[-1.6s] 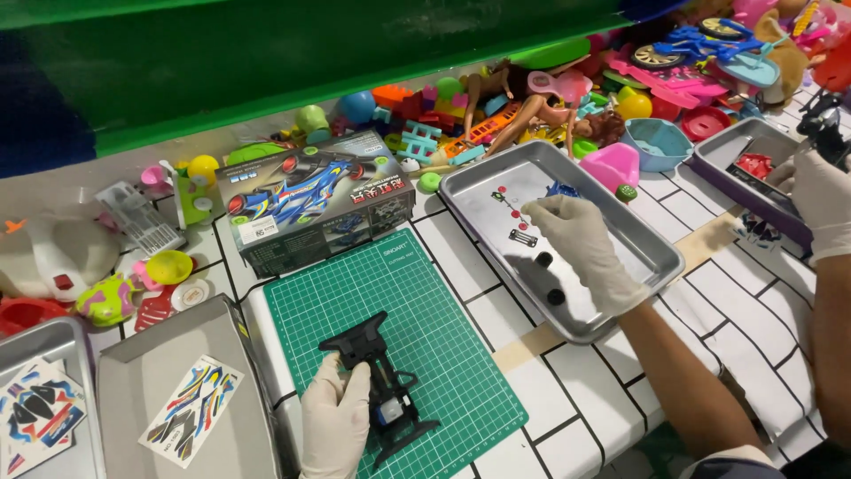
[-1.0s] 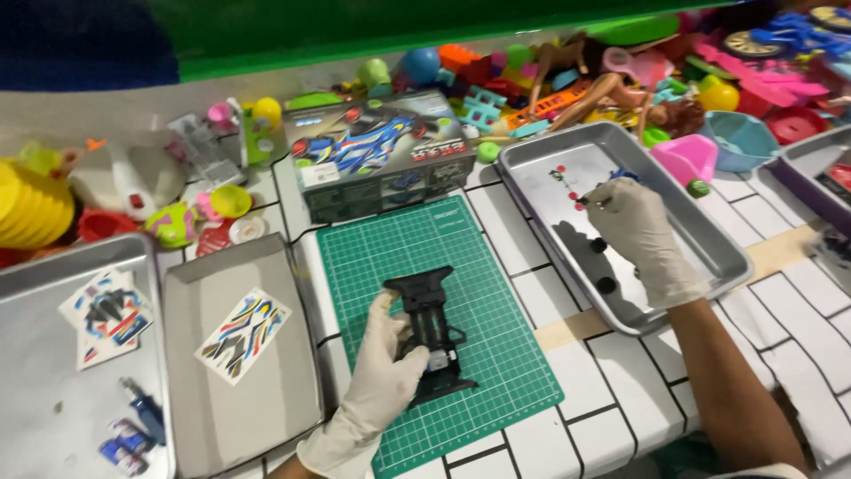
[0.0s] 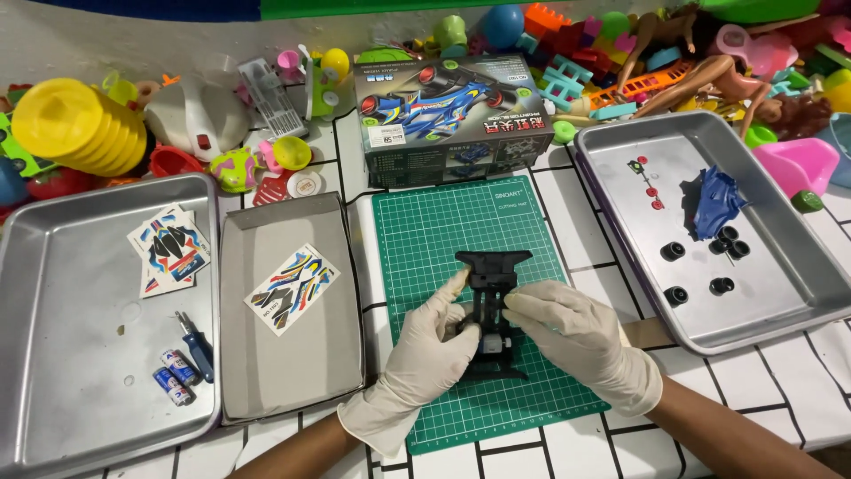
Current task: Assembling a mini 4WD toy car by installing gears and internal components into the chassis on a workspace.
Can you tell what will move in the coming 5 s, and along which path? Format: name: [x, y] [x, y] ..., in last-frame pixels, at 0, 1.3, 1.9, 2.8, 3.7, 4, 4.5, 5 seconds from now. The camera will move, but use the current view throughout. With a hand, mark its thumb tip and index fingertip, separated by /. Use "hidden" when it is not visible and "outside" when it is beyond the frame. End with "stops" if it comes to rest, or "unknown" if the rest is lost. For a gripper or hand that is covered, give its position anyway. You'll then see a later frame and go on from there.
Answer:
black toy car chassis: [492, 314] [486, 307] [486, 322] [456, 301] [471, 297] [483, 303] [493, 299] [493, 299]
blue car body shell: [714, 202] [714, 202] [714, 202] [714, 202] [714, 202] [714, 202] [738, 189] [706, 185]
left hand: [478, 326]/[467, 263] [469, 319]/[457, 258] [476, 317]/[484, 304] [472, 319]/[469, 281] [469, 347]/[427, 287] [479, 331]/[431, 283] [485, 350]/[440, 274] [482, 348]/[440, 275]
right hand: [503, 309]/[507, 302] [522, 304]/[518, 296] [508, 318]/[511, 321] [493, 365]/[497, 281] [513, 320]/[510, 265] [540, 313]/[540, 256] [725, 212]/[725, 223] [709, 203]/[698, 214]

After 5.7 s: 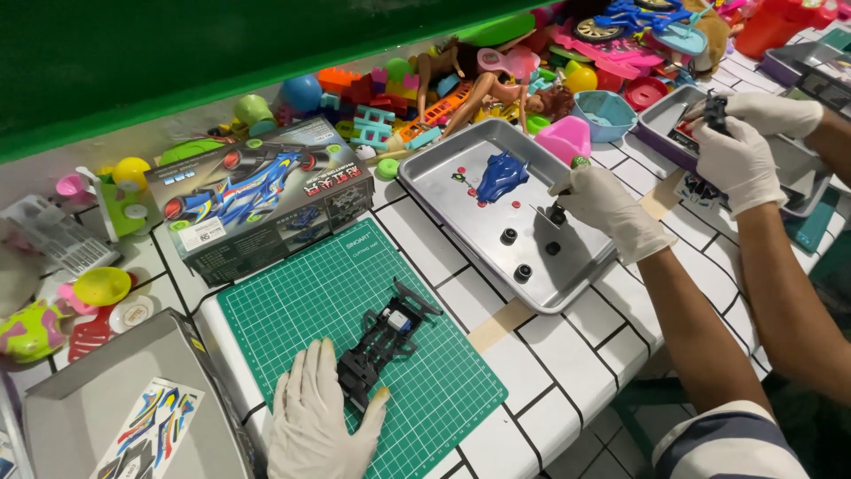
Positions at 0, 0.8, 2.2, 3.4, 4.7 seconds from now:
black toy tire: hidden [559, 205] [389, 380] [396, 388] [399, 395]
black wheel hub: hidden [556, 209] [381, 386] [387, 395] [397, 396]
left hand: [386, 391]/[322, 341] [390, 389]/[323, 340] [387, 397]/[387, 353] [405, 402]/[387, 370] [406, 405]/[391, 382]
right hand: [563, 200]/[559, 199] [564, 206]/[552, 193] [390, 393]/[391, 371] [406, 386]/[399, 372] [410, 395]/[399, 370]

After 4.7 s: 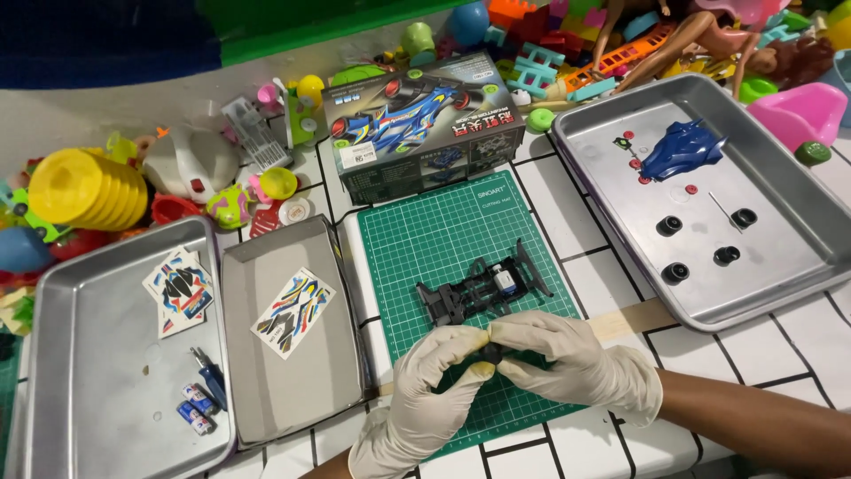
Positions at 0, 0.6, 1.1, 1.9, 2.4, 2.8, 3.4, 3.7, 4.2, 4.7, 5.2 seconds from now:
black toy tire: [489, 353] [489, 354] [489, 351] [483, 342] [487, 348] [495, 338] [487, 348] [525, 289] [632, 217] [662, 226] [662, 226]
black toy tire: [743, 218] [743, 218] [743, 218] [743, 218] [743, 218] [743, 218] [743, 218] [743, 218] [745, 210] [747, 203] [722, 249]
left hand: [493, 364]/[485, 338] [489, 363]/[483, 337] [486, 364]/[477, 331] [479, 353]/[470, 340] [481, 354]/[469, 333] [476, 345]/[468, 323] [481, 353]/[474, 343] [486, 359]/[477, 364] [481, 365]/[483, 357] stops
right hand: [499, 356]/[495, 329] [495, 359]/[495, 333] [492, 351]/[492, 331] [488, 346]/[492, 307] [480, 353]/[481, 331] [491, 344]/[488, 319] [483, 354]/[480, 335] [527, 299]/[527, 271] [645, 220]/[623, 201] [753, 215]/[736, 203] [743, 258]/[704, 240]

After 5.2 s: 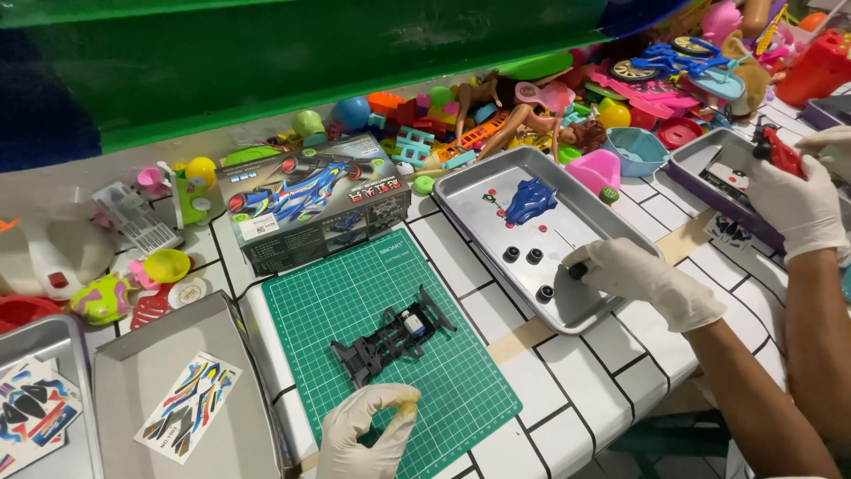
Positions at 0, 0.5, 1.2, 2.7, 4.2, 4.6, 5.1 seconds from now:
black toy tire: [577, 270] [526, 261] [396, 380] [406, 395] [416, 353] [510, 248] [548, 288]
black wheel hub: [577, 273] [524, 264] [380, 387] [389, 396] hidden hidden hidden
left hand: [408, 400]/[416, 394] [413, 400]/[418, 391] [399, 387]/[394, 373] [404, 398]/[398, 392] [376, 389]/[380, 383] [379, 433]/[383, 348] [393, 403]/[397, 359]
right hand: [591, 274]/[565, 265] [526, 274]/[508, 258] [406, 386]/[392, 366] [411, 401]/[406, 385] [415, 363]/[406, 340] [509, 263]/[498, 241] [548, 301]/[532, 281]

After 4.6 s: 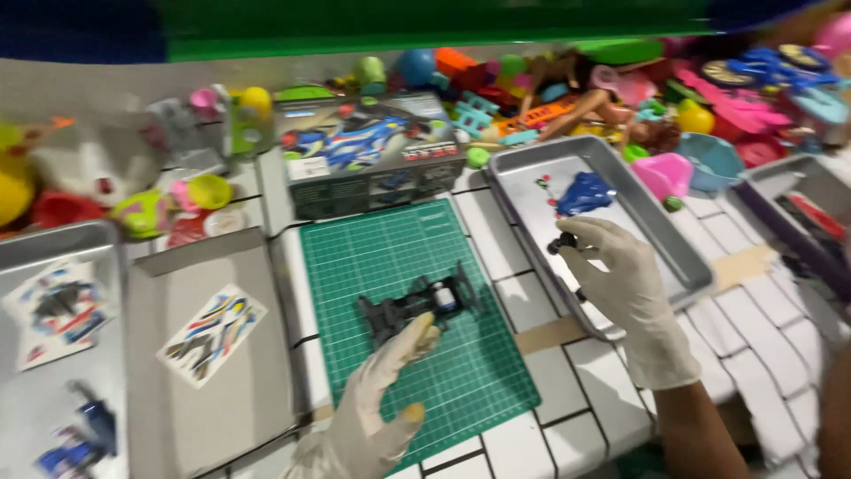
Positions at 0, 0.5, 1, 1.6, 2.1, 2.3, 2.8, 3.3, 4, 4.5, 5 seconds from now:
black toy tire: [568, 241] [595, 290] [612, 259] [596, 260] [596, 260] [597, 258] [434, 342] [421, 349] [417, 355] stops
thin metal axle: hidden hidden hidden hidden [640, 230] [600, 245] [450, 301] [435, 348] [430, 348] [432, 349] hidden
left hand: [416, 399]/[423, 316] [426, 372]/[432, 329] [424, 368]/[433, 335] [432, 372]/[436, 338] [440, 376]/[442, 341] [453, 390]/[451, 347] [438, 363]/[440, 370] [429, 362]/[426, 332] [427, 368]/[419, 345] [430, 369]/[423, 344] [432, 372]/[422, 348]
right hand: [563, 256]/[556, 231] [593, 303]/[578, 279] [610, 270]/[604, 256] [631, 250]/[621, 259] [629, 232]/[619, 223] [593, 265]/[596, 223] [435, 352]/[449, 293] [452, 357]/[463, 342] [447, 350]/[436, 343] [443, 350]/[438, 340] [441, 354]/[438, 348]

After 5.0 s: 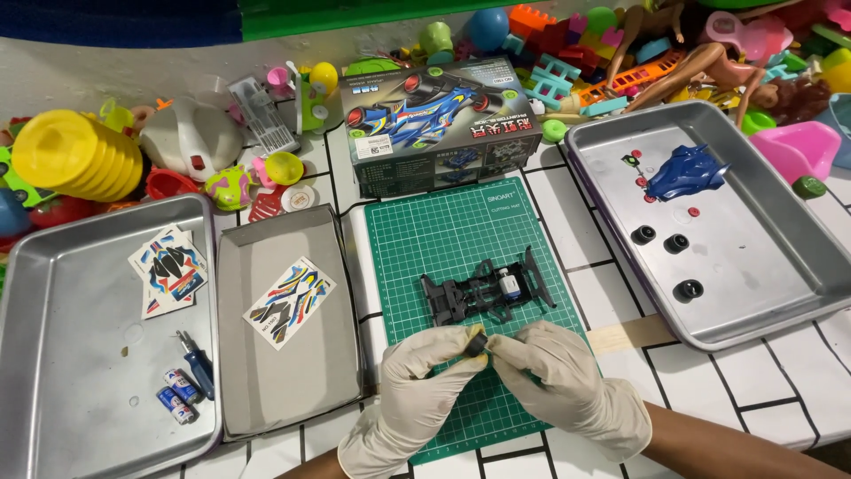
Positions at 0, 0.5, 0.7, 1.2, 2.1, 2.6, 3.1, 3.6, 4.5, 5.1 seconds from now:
black toy tire: [476, 345] [476, 342] [479, 337] [480, 333] [494, 340] [492, 366] [550, 355] [545, 348] [546, 347] hidden
thin metal axle: hidden hidden hidden hidden hidden [497, 323] [539, 335] [534, 319] [530, 313] [520, 302]
left hand: [487, 362]/[477, 336] [483, 360]/[474, 328] [482, 359]/[471, 324] [479, 352]/[471, 321] [493, 364]/[481, 338] [496, 374]/[483, 321] [484, 336]/[467, 282] [454, 323]/[451, 279] stops
right hand: [496, 345]/[493, 340] [494, 344]/[489, 339] [500, 339]/[492, 333] [500, 338]/[489, 324] [519, 323]/[488, 315] [499, 372]/[499, 340] [561, 349]/[540, 342] [555, 348]/[539, 333] [556, 347]/[540, 327] [552, 328]/[527, 306]

